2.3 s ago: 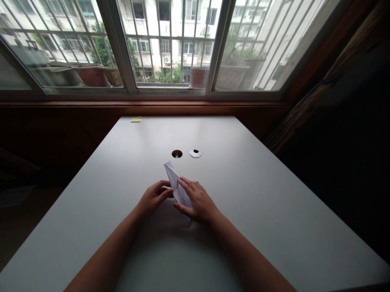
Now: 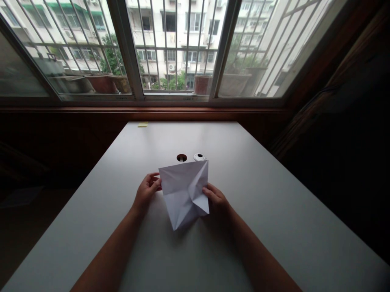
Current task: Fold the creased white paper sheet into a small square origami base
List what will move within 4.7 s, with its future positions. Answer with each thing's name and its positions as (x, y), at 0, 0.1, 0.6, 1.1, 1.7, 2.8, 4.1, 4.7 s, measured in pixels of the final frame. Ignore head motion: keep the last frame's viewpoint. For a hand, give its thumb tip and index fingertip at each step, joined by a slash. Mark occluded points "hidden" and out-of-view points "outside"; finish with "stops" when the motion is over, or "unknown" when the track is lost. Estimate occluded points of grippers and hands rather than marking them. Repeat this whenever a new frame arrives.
creased white paper sheet: (184, 191) (184, 196) (186, 210) (186, 216) (184, 216) (197, 192) (200, 193) (195, 190)
left hand: (161, 179)/(160, 174) (161, 180)/(158, 172) (162, 188)/(163, 179) (162, 191)/(166, 186) (159, 190)/(165, 186) (165, 197)/(171, 191) (174, 196)/(170, 202) (174, 204)/(178, 202)
right hand: (203, 189)/(197, 189) (204, 191)/(198, 189) (206, 196)/(209, 202) (218, 217)/(209, 212) (214, 262)/(201, 228) (222, 207)/(214, 203) (226, 200)/(225, 191) (204, 206)/(195, 191)

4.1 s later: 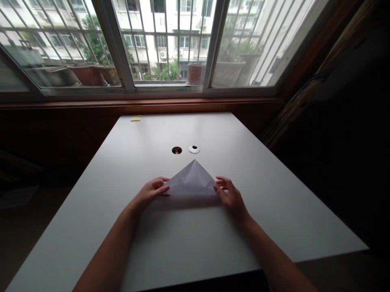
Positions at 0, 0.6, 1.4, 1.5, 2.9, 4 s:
creased white paper sheet: (193, 182) (188, 181) (191, 169) (192, 171) (187, 176) (187, 175)
left hand: (169, 187)/(165, 193) (169, 194)/(173, 192) (153, 176)/(159, 172) (158, 179)/(164, 172) (167, 182)/(170, 187) (168, 183)/(170, 187)
right hand: (217, 188)/(217, 179) (197, 194)/(188, 181) (192, 174)/(198, 160) (192, 172)/(197, 161) (186, 185)/(198, 159) unknown

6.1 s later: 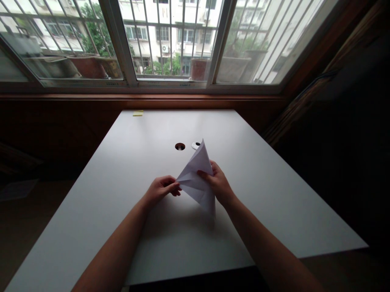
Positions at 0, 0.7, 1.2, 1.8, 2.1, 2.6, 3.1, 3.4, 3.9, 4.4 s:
creased white paper sheet: (197, 177) (197, 177) (197, 192) (182, 187) (177, 186) (178, 186) (179, 185) (179, 184) (180, 184) (185, 179)
left hand: (179, 185)/(180, 187) (178, 182)/(179, 187) (178, 189)/(174, 193) (168, 173)/(167, 178) (166, 171)/(165, 177) (166, 171)/(167, 174) (167, 172)/(166, 171) (166, 172)/(165, 169) stops
right hand: (200, 171)/(202, 162) (198, 173)/(200, 165) (202, 163)/(202, 156) (204, 161)/(206, 159) (205, 165)/(207, 159) (198, 172)/(202, 166) (197, 171)/(203, 162) (189, 178)/(192, 168) (190, 178)/(193, 167) (194, 171)/(197, 165)

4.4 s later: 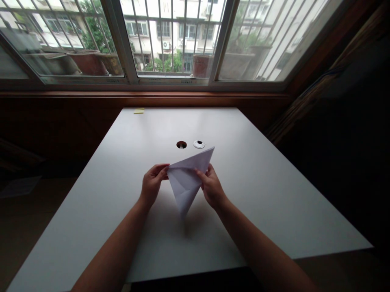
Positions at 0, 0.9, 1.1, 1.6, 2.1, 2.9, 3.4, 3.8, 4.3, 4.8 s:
creased white paper sheet: (187, 178) (188, 175) (188, 173) (189, 172) (190, 169) (190, 168) (190, 167) (190, 167) (190, 168) (194, 177)
left hand: (168, 169)/(169, 166) (168, 168)/(169, 166) (168, 168)/(167, 166) (170, 170)/(168, 163) (170, 170)/(172, 169) (170, 170)/(170, 163) (170, 170)/(170, 163) (170, 170)/(170, 163) (170, 170)/(171, 163) (174, 176)/(177, 169)
right hand: (197, 169)/(199, 163) (201, 161)/(201, 155) (192, 169)/(199, 157) (194, 168)/(199, 156) (194, 167)/(199, 156) (193, 167)/(198, 155) (194, 165)/(198, 159) (194, 164)/(198, 158) (192, 166)/(195, 161) (198, 157)/(199, 157)

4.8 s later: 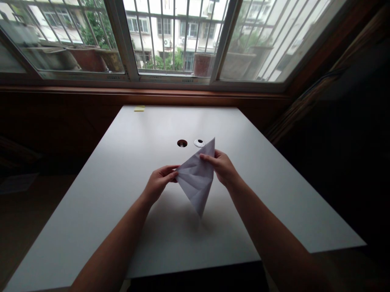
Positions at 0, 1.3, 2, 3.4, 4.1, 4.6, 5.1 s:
creased white paper sheet: (197, 175) (191, 186) (190, 186) (176, 169) (174, 168) (189, 158) (180, 165)
left hand: (178, 173)/(180, 166) (181, 177)/(183, 167) (181, 177)/(183, 168) (165, 166)/(160, 159) (166, 167)/(160, 159) (157, 161)/(161, 161) (171, 167)/(171, 166)
right hand: (202, 155)/(203, 155) (193, 145)/(197, 148) (194, 143)/(196, 148) (199, 182)/(197, 178) (189, 186)/(181, 173) (197, 172)/(192, 175) (189, 180)/(185, 182)

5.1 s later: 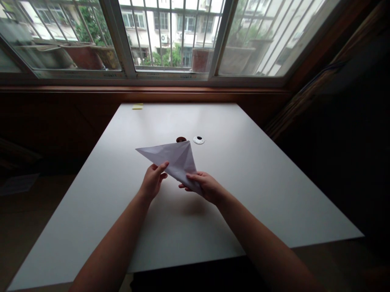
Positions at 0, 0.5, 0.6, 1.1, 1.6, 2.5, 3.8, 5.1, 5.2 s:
creased white paper sheet: (177, 161) (175, 164) (178, 168) (181, 173) (179, 177) (179, 173) stops
left hand: (168, 163)/(169, 162) (169, 165)/(169, 164) (171, 167)/(171, 166) (174, 171)/(175, 165) (173, 170)/(176, 165) (172, 165)/(163, 153) (173, 163)/(173, 158) stops
right hand: (186, 175)/(182, 177) (188, 174)/(184, 178) (192, 168)/(188, 171) (203, 163)/(197, 159) (201, 169)/(196, 162) (199, 166)/(198, 170) (201, 170)/(198, 164) stops

